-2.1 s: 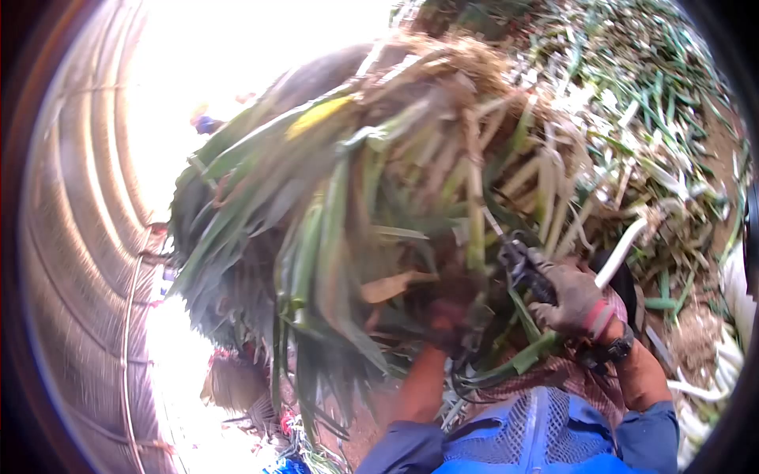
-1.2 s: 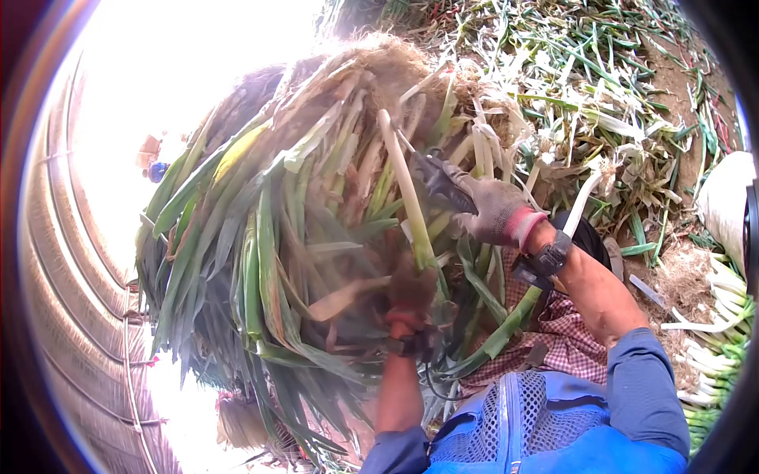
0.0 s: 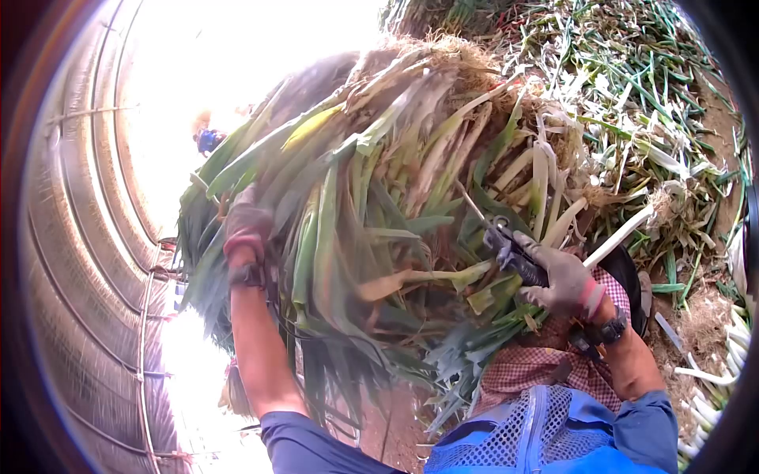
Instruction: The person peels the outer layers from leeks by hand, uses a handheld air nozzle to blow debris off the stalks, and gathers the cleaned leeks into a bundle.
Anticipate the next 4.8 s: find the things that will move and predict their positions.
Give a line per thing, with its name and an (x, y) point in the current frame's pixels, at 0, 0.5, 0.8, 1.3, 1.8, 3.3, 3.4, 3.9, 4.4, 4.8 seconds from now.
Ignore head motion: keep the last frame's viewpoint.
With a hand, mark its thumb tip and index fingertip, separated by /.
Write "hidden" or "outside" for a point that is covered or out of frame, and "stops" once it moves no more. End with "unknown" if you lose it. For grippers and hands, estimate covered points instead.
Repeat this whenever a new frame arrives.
black air nozzle gun: (510, 251) (503, 276) (519, 270) (527, 277) (538, 263) (524, 215) (522, 227) (524, 246) (543, 250) (554, 259)
bunch of unpeeled leeks: (249, 160) (251, 165) (267, 153) (264, 160) (264, 169) (323, 182) (323, 183) (326, 180) stops
left hand: (264, 197)/(254, 178) (283, 185)/(274, 159) (289, 163)/(286, 163) (286, 175)/(287, 175) (371, 193)/(361, 190) (416, 175)/(415, 175) (424, 178)/(422, 176) (462, 209)/(465, 201) (472, 249)/(490, 240) (498, 254)/(514, 246)
right hand: (528, 293)/(520, 231) (520, 315)/(511, 251) (535, 312)/(530, 246) (540, 312)/(523, 256) (536, 295)/(524, 245) (509, 216)/(498, 180) (515, 241)/(503, 200) (522, 270)/(510, 217) (546, 282)/(539, 240) (555, 295)/(559, 241)

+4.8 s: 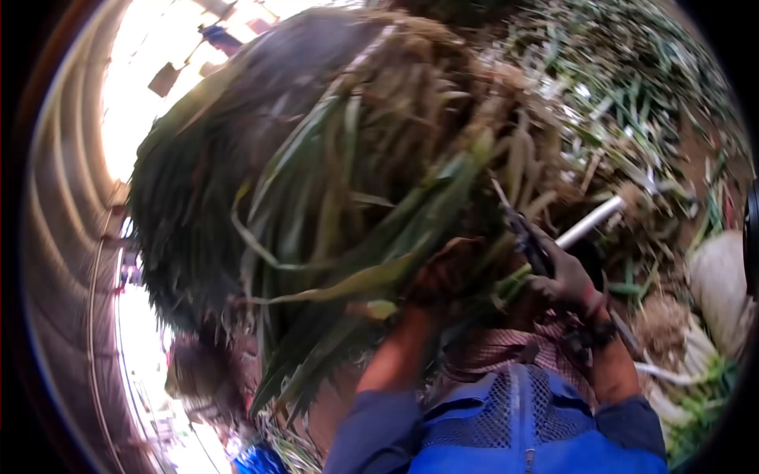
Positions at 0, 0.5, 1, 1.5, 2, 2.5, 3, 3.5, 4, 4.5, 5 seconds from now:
black air nozzle gun: (529, 243) (534, 240) (541, 231) (508, 269) (506, 265) (522, 184) (528, 192) (517, 254) (524, 259) (526, 233) (530, 226)
thick leek with long leaves: (457, 184) (505, 171) (518, 188) (518, 188) (501, 190) (501, 182) (502, 183) (509, 190) (506, 196) (501, 195) (496, 195)
long leek with green leaves: (468, 178) (528, 173) (546, 185) stops
leek with yellowish neck: hidden (492, 169) (505, 179) stops
left hand: (476, 231)/(491, 226) (478, 223)/(485, 218) (483, 222)/(479, 216) (459, 235)/(447, 224) (469, 229)/(455, 217) (472, 230)/(457, 216) (470, 227)/(463, 217) (475, 231)/(457, 220) (482, 230)/(464, 218) (479, 229)/(459, 214) (480, 228)/(465, 219)
right hand: (528, 278)/(534, 226) (530, 277)/(541, 231) (543, 262)/(554, 214) (513, 297)/(518, 245) (513, 290)/(523, 240) (521, 208)/(532, 171) (525, 219)/(534, 179) (521, 296)/(529, 237) (525, 302)/(537, 245) (525, 265)/(537, 220) (531, 261)/(542, 215)

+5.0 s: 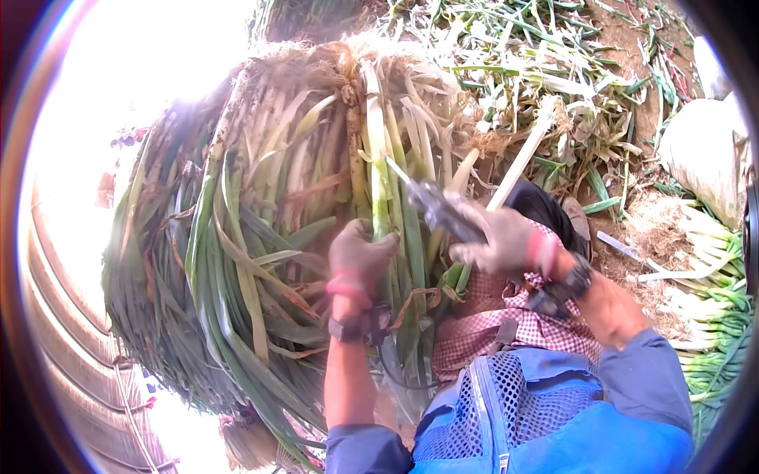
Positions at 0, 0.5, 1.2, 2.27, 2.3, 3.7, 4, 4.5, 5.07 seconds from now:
black air nozzle gun: (440, 210) (432, 173) (426, 143) (468, 212) (466, 220) (405, 110) (432, 129) (479, 246) (454, 211)
thick leek with long leaves: (381, 199) (388, 204) (414, 214) (483, 255) stops
long leek with green leaves: (386, 188) (386, 188) (386, 188) (393, 181) (394, 182) (402, 171) (399, 172) (398, 199) (394, 203)
left hand: (394, 231)/(378, 228) (397, 238)/(381, 232) (423, 255)/(415, 243) (396, 212)/(387, 213) (394, 209)/(387, 211) (413, 212)/(396, 201) (407, 211)/(397, 195) (403, 223)/(393, 198) (390, 229)/(385, 207)
right hand: (453, 249)/(452, 190) (441, 203)/(441, 152) (435, 173)/(436, 129) (484, 248)/(477, 191) (484, 252)/(476, 194) (413, 131)/(415, 98) (441, 161)/(439, 115) (500, 282)/(482, 216) (471, 248)/(464, 187)

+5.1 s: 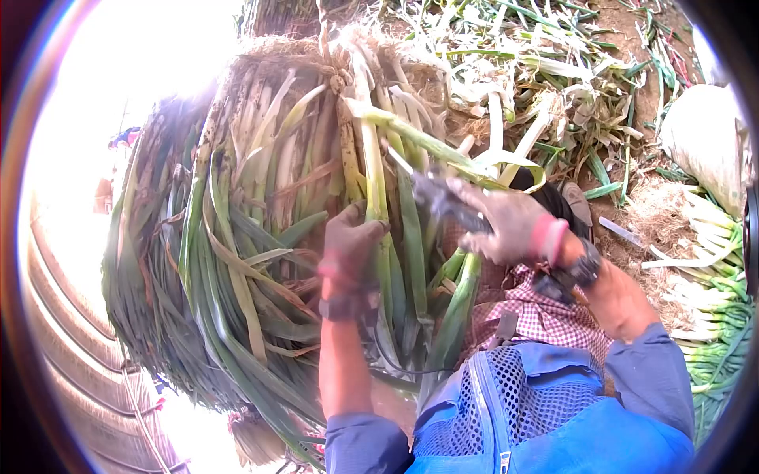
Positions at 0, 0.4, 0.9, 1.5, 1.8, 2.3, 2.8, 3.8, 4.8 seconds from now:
black air nozzle gun: (447, 201) (453, 185) (446, 193) (455, 230) (448, 203) (410, 103) (426, 128) (433, 133) (511, 171)
long leek with green leaves: (377, 199) (401, 209) (403, 210) (396, 206) (395, 208) (397, 222) (400, 228) (381, 230) (512, 262)
left hand: (382, 221)/(377, 199) (389, 210)/(398, 209) (391, 207)/(381, 205) (411, 214)/(396, 207) (408, 220)/(389, 214) (412, 231)/(408, 221) (419, 238)/(415, 227) (396, 242)/(394, 231) (511, 292)/(494, 285)
right hand: (466, 239)/(457, 176) (469, 221)/(461, 164) (467, 227)/(456, 167) (475, 262)/(459, 199) (462, 240)/(453, 174) (418, 134)/(419, 92) (434, 157)/(437, 110) (455, 160)/(446, 118) (517, 211)/(520, 150)

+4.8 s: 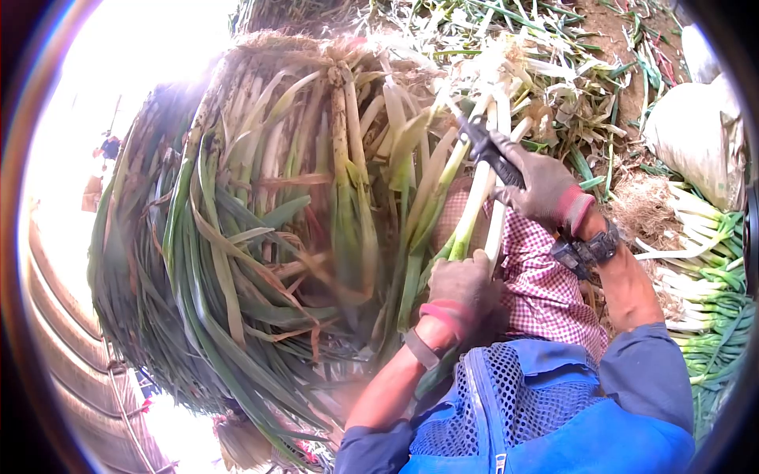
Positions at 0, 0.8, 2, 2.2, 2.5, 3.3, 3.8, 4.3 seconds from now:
black air nozzle gun: (489, 152) (502, 248) (504, 196) (468, 223) (422, 224) (384, 156) (415, 219) (381, 140)
long leek with green leaves: (493, 243) (484, 261) stops
leek with yellowish neck: (342, 172) (342, 172) (342, 172) (342, 172) (342, 172) (354, 176) (359, 185) (364, 200)
long green leek leaf: (406, 154) (378, 169) (381, 94) (339, 56) stops
left hand: (493, 274)/(476, 267) (372, 116)/(368, 121) (336, 85)/(353, 79) (349, 152)/(349, 149) (355, 217)/(347, 213) (367, 200)/(345, 193) (376, 211)/(355, 206) (386, 226)/(365, 221)
right hand: (496, 189)/(498, 133) (520, 278)/(504, 217) (503, 231)/(512, 182) (482, 256)/(479, 197) (439, 260)/(430, 202) (393, 183)/(393, 136) (434, 246)/(426, 193) (399, 170)/(396, 133)

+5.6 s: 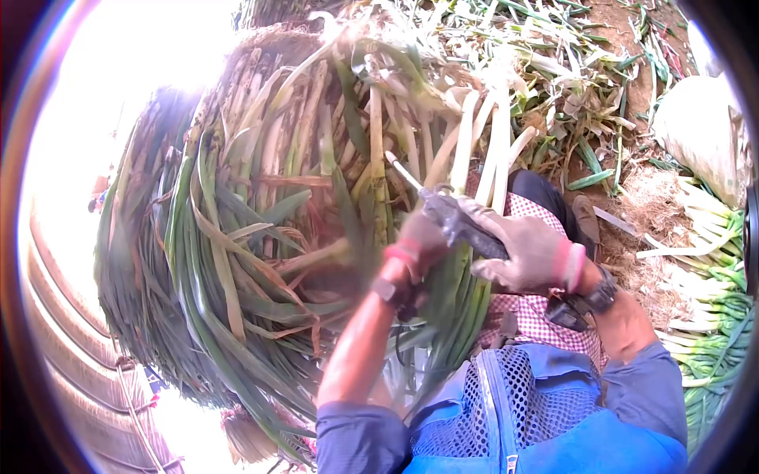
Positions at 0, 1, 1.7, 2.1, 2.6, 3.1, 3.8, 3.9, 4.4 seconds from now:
black air nozzle gun: (458, 222) (413, 126) (417, 184) (418, 141) (470, 144) (369, 186) (361, 170) (393, 173) (413, 175)
thin leek with green leaves: (378, 178) (378, 181) (373, 195) (383, 203) (456, 184) (453, 152) stops
bunch of unpeeled leeks: (186, 178) (186, 178) (186, 178) (186, 178) (186, 178) (184, 205) (281, 181) (305, 170) (339, 142)
left hand: (452, 223)/(452, 212) (387, 212)/(370, 201) (383, 216)/(372, 213) (397, 225)/(387, 222) (451, 212)/(435, 196) (194, 229)/(162, 228) (324, 215)/(302, 207) (344, 211)/(325, 201) (344, 180)/(329, 183)
right hand: (479, 259)/(470, 192) (424, 153)/(424, 110) (435, 217)/(430, 165) (432, 176)/(428, 126) (470, 177)/(475, 124) (395, 226)/(375, 162) (383, 211)/(367, 143) (419, 206)/(402, 145) (436, 208)/(419, 150)

